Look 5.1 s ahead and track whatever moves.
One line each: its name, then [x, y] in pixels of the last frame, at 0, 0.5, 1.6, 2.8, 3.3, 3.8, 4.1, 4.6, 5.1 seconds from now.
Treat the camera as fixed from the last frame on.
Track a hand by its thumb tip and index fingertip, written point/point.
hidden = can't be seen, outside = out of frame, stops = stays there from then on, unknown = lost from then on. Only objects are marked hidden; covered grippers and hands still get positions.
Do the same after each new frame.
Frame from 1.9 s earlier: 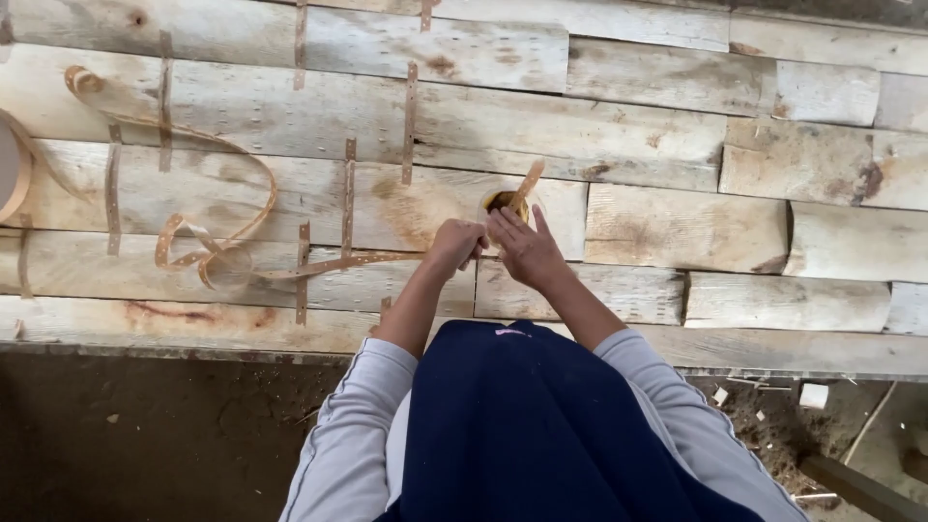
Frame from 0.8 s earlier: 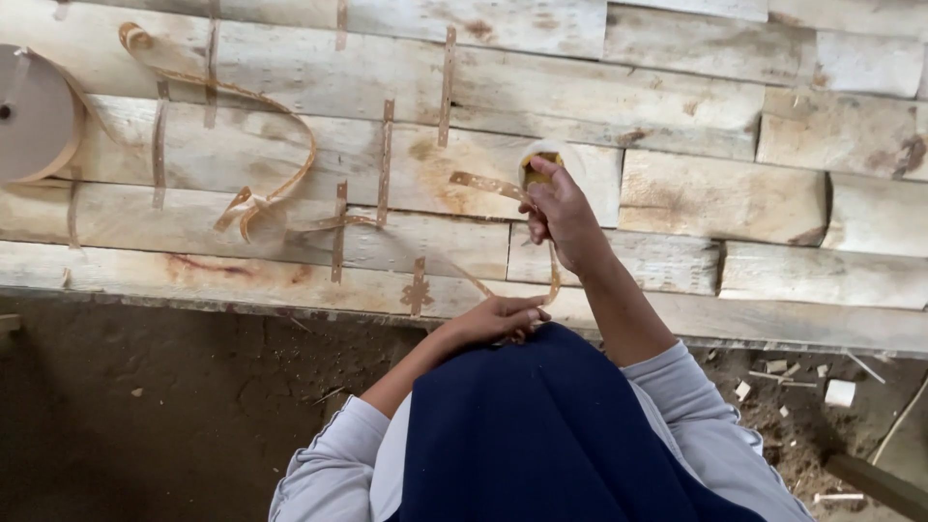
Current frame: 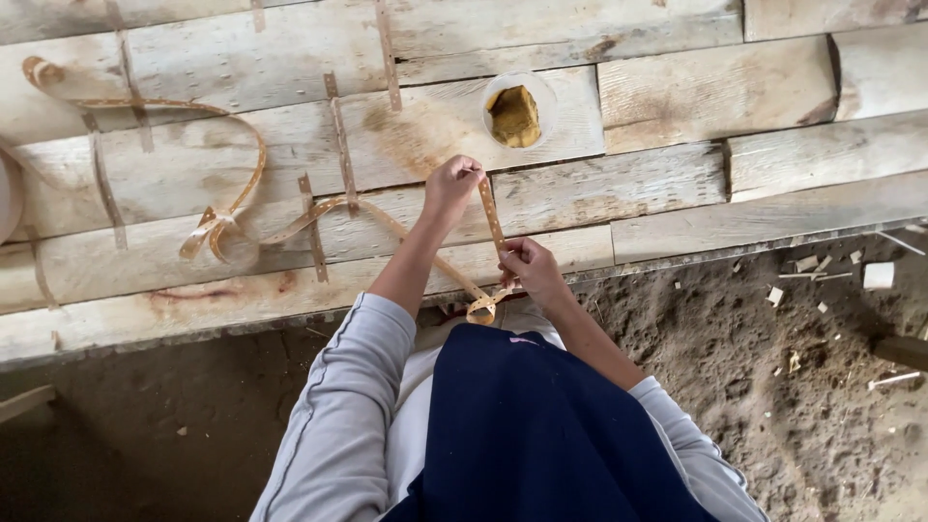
long brown perforated paper tape: [493, 220] [496, 218] [498, 231] [499, 265] [496, 271] [483, 287] [484, 284] [502, 272] [488, 263]
left hand: [485, 176]/[483, 170] [491, 160]/[482, 158] [497, 188]/[498, 161] [507, 235]/[503, 193] [509, 252]/[503, 193] [505, 250]/[503, 193] [503, 248]/[505, 192] [501, 247]/[493, 185] [481, 241]/[483, 180]
right hand: [501, 254]/[502, 249] [504, 245]/[502, 248] [496, 248]/[499, 251] [497, 256]/[505, 254] [504, 258]/[512, 249] [501, 259]/[499, 253] [497, 263]/[494, 255] [528, 207]/[531, 212] [491, 181]/[528, 171]

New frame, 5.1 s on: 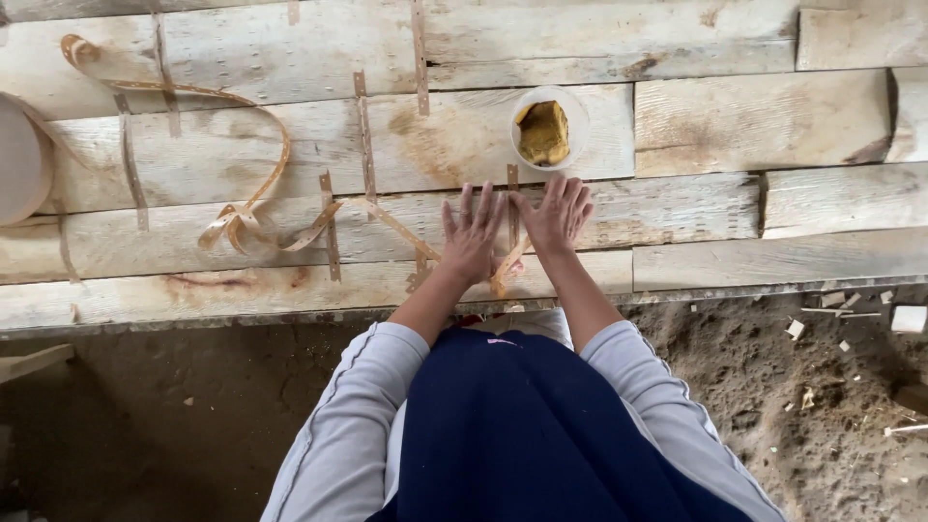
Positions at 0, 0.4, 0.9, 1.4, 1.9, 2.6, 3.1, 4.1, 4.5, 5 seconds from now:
long brown perforated paper tape: [505, 268] [505, 268] [505, 268] [505, 268] [627, 228] [603, 176] [547, 141] [519, 152] [616, 199] [680, 285]
left hand: [495, 255]/[503, 195] [485, 259]/[506, 197] [510, 267]/[505, 198] [505, 266]/[515, 207] [619, 265]/[623, 252] [583, 219]/[588, 236] [533, 155]/[538, 176] [537, 118]/[570, 130] [650, 244]/[644, 219] [647, 267]/[638, 259]
right hand: [511, 197]/[550, 190] [509, 191]/[553, 187] [504, 245]/[545, 216] [529, 268]/[554, 252] [675, 247]/[693, 218] [763, 150]/[760, 102] [673, 107]/[672, 35] [562, 181]/[543, 129] [628, 134]/[613, 144] [683, 241]/[679, 244]

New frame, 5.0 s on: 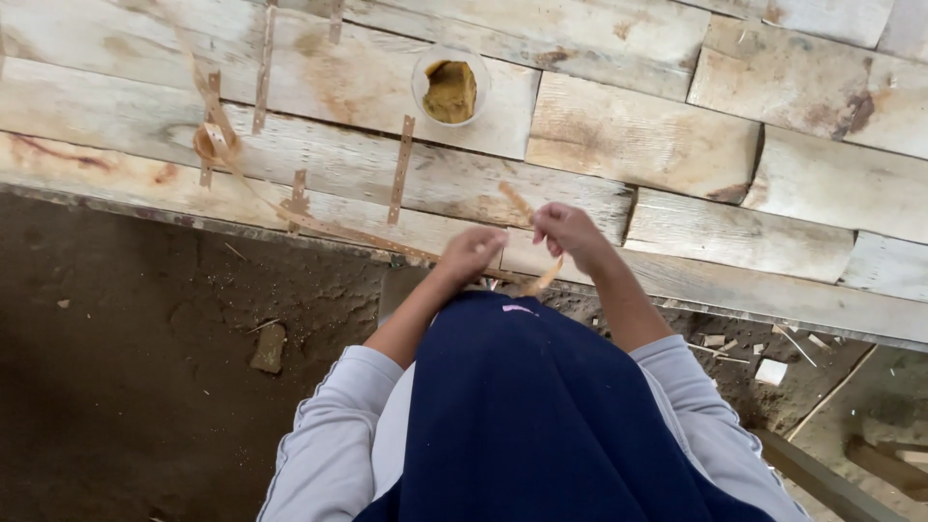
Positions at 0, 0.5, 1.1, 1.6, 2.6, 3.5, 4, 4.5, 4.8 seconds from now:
long brown perforated paper tape: [548, 273] [513, 252] [517, 258] [516, 258] [529, 225] [483, 251] [485, 250] [406, 243] [416, 253]
left hand: [506, 239]/[504, 232] [493, 260]/[499, 255] [510, 272]/[506, 244] [513, 279]/[516, 251] [531, 246]/[519, 213] [471, 261]/[471, 239] [466, 263]/[466, 257] [469, 259]/[465, 256] [472, 272]/[468, 268]
right hand: [536, 218]/[535, 223] [526, 262]/[529, 267] [528, 260]/[530, 268] [526, 259]/[530, 263] [546, 213]/[547, 203] [507, 241]/[514, 241] [519, 238]/[532, 240] [472, 190]/[481, 174] [472, 192]/[483, 169]

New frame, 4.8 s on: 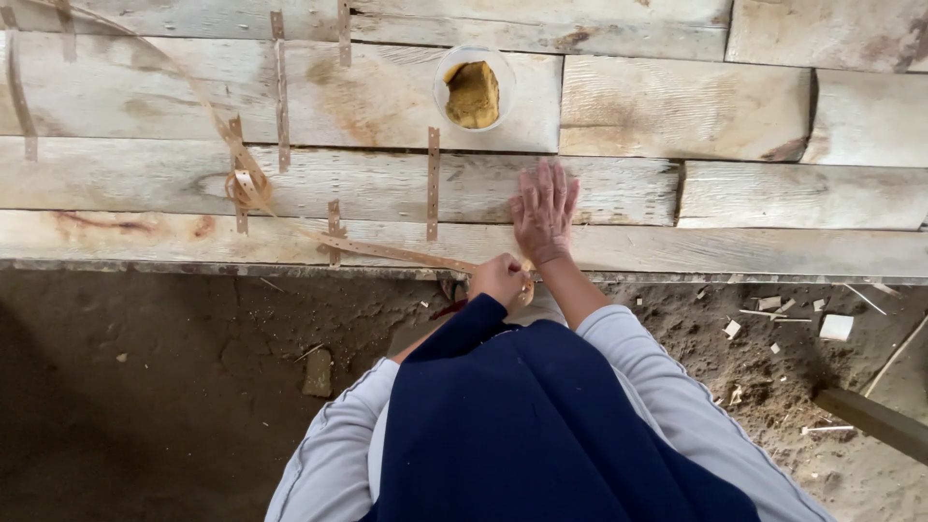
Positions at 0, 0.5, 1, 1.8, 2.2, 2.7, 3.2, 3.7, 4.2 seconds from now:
long brown perforated paper tape: [461, 265] [459, 253] [505, 214] [489, 118] [469, 103] [398, 185] [403, 93] [487, 204] [528, 239]
left hand: [522, 277]/[517, 273] [509, 264]/[511, 261] [500, 228]/[503, 213] [450, 160]/[462, 172] [450, 130]/[460, 153] [447, 103]/[458, 121] [368, 103]/[409, 101] [515, 270]/[487, 199] [526, 192]/[527, 200]
right hand: [513, 195]/[521, 170] [565, 177]/[557, 150] [517, 189]/[506, 182] [607, 9]/[615, 7] outside [496, 141]/[454, 102] [491, 137]/[453, 92] [483, 144]/[485, 117] [536, 268]/[537, 261]

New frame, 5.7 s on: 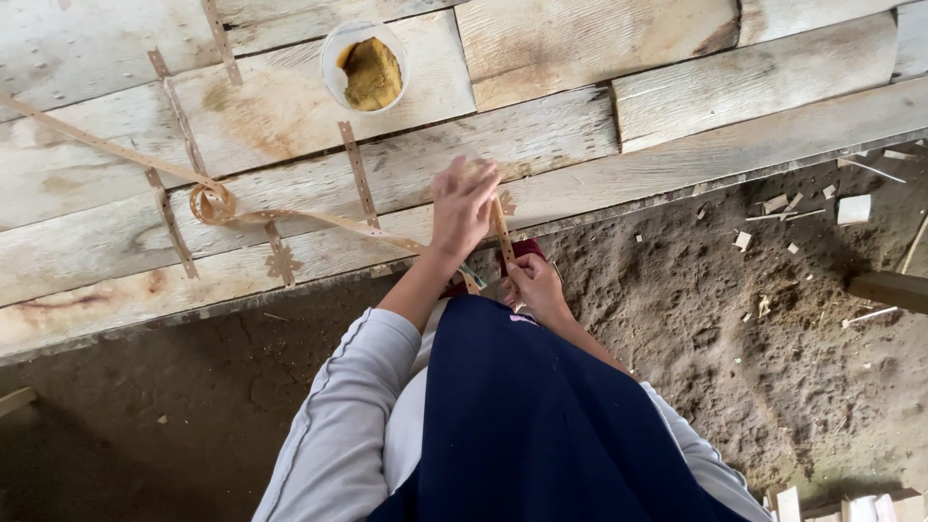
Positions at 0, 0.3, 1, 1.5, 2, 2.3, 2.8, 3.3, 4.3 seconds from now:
long brown perforated paper tape: [503, 235] [504, 237] [505, 245] [507, 241] [528, 245] [565, 274] [553, 256] [549, 179] [352, 92]
left hand: [492, 197]/[499, 184] [498, 199]/[498, 173] [509, 221]/[497, 176] [508, 231]/[498, 177] [505, 228]/[496, 176] [504, 215]/[491, 161] [544, 165]/[549, 125] [546, 196]/[542, 169] [331, 117]/[348, 134]
right hand: [509, 266]/[508, 267] [506, 267]/[506, 267] [509, 266]/[508, 268] [513, 255]/[515, 261] [554, 253]/[556, 260] [579, 219]/[580, 226] [578, 225]/[575, 218] [575, 161]/[589, 130] outside

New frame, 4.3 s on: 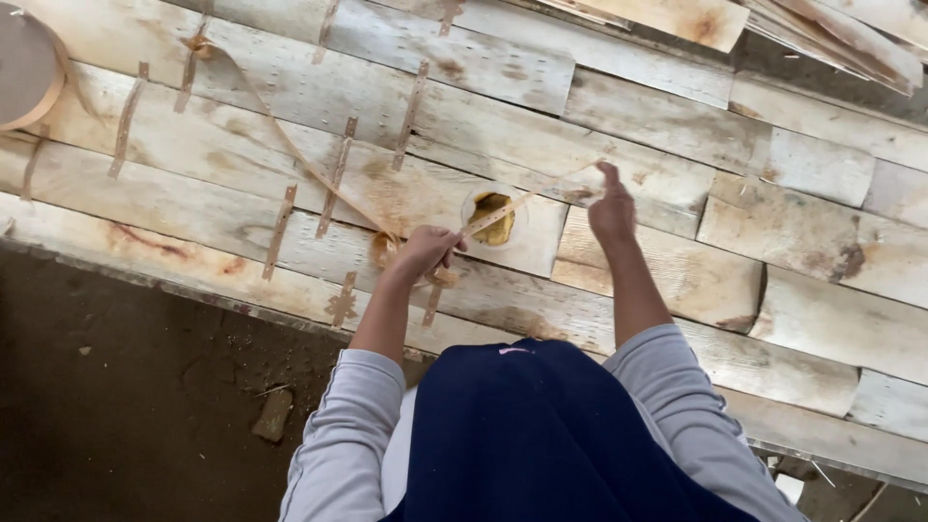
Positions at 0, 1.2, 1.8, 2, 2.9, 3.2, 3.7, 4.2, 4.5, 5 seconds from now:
long brown perforated paper tape: [481, 222] [460, 207] [568, 257] [557, 258] [561, 248] [561, 248] [562, 248] [561, 252] [562, 251] [560, 260]
left hand: [460, 233]/[463, 248] [455, 216]/[469, 203] [558, 211]/[586, 234] [563, 212]/[570, 213] [577, 184]/[569, 182] [576, 182]/[568, 181] [580, 172]/[576, 168] [576, 209]/[587, 190] [577, 212]/[587, 191] [572, 230]/[591, 199]
right hand: [607, 205]/[596, 164] [505, 184]/[464, 202] [567, 264]/[558, 280] [553, 288]/[545, 302] [552, 287]/[543, 290] [552, 283]/[543, 287] stops

